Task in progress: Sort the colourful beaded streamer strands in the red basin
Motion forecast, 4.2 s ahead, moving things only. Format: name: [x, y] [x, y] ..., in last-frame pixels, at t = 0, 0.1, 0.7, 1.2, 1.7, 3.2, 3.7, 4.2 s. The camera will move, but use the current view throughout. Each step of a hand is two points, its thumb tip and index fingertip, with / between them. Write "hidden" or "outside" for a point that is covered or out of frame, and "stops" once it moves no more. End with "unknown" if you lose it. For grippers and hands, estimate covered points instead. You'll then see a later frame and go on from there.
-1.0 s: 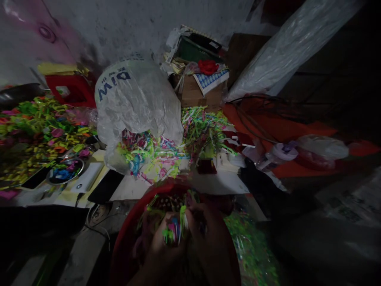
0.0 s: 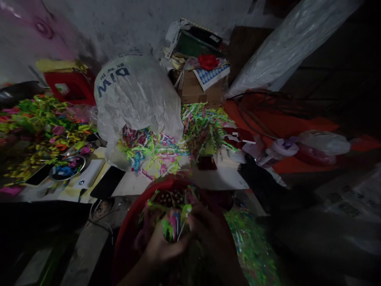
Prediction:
bundle of colourful streamer strands: [174, 222] [172, 220] [166, 208] [161, 210] [161, 210] hidden [163, 223] hidden
left hand: [194, 228]/[187, 220] [193, 227]/[187, 220] [178, 205]/[176, 195] [174, 211]/[175, 197] [176, 211]/[181, 213] unknown
right hand: [188, 214]/[188, 217] [188, 215]/[188, 216] [185, 217]/[184, 220] [184, 221]/[181, 220] [184, 223]/[178, 223] unknown

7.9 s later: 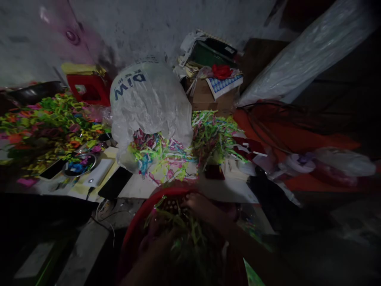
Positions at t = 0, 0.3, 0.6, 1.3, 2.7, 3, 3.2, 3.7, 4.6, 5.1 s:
bundle of colourful streamer strands: hidden [172, 235] [167, 232] [157, 229] [155, 243] [152, 243] [154, 241] [153, 239] [152, 234] [150, 231]
left hand: [182, 244]/[182, 234] [182, 242]/[181, 228] [179, 256]/[177, 228] [165, 240]/[168, 224] [169, 252]/[167, 221] [167, 249]/[161, 233] [164, 249]/[157, 233] [165, 247]/[160, 235] unknown
right hand: [188, 208]/[181, 208] [182, 209]/[181, 208] [180, 208]/[176, 205] [179, 214]/[174, 210] [174, 210]/[173, 204] stops

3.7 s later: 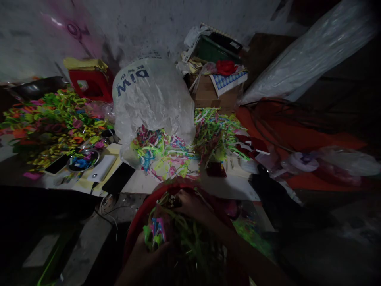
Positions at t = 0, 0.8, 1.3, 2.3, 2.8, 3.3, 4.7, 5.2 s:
bundle of colourful streamer strands: [157, 232] [155, 227] [155, 224] [164, 218] [174, 217] [165, 214] [176, 252] [181, 246]
handful of white beads: hidden hidden hidden [190, 202] [204, 203] [196, 199] [216, 268] [208, 259]

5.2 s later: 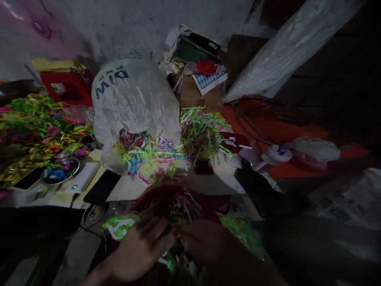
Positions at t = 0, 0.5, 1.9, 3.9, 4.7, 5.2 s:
bundle of colourful streamer strands: [162, 254] [154, 225] [101, 238] hidden [159, 251] [166, 257]
handful of white beads: [189, 264] [249, 142] hidden [208, 191] [207, 236] [196, 257]
left hand: [164, 235]/[178, 234] [157, 237]/[163, 209] [147, 250]/[166, 235] unknown
right hand: [184, 246]/[182, 250] [235, 143]/[235, 140] [206, 252]/[186, 230] [201, 195]/[201, 189] [193, 235]/[187, 227] [204, 237]/[187, 224]

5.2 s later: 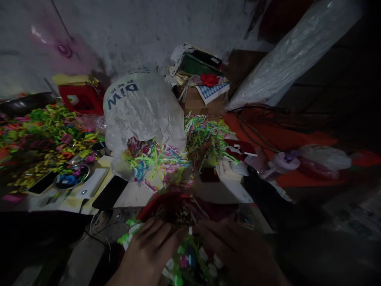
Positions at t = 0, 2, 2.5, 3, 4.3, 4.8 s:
bundle of colourful streamer strands: [179, 261] [168, 238] [176, 255] [180, 266] hidden [157, 234]
handful of white beads: [209, 261] [209, 230] [218, 255] hidden [216, 246] [213, 180]
left hand: [162, 249]/[185, 232] [161, 231]/[181, 217] [167, 244]/[187, 227] [174, 255]/[188, 243] unknown
right hand: [217, 241]/[199, 228] [207, 230]/[189, 212] [202, 235]/[185, 224] unknown

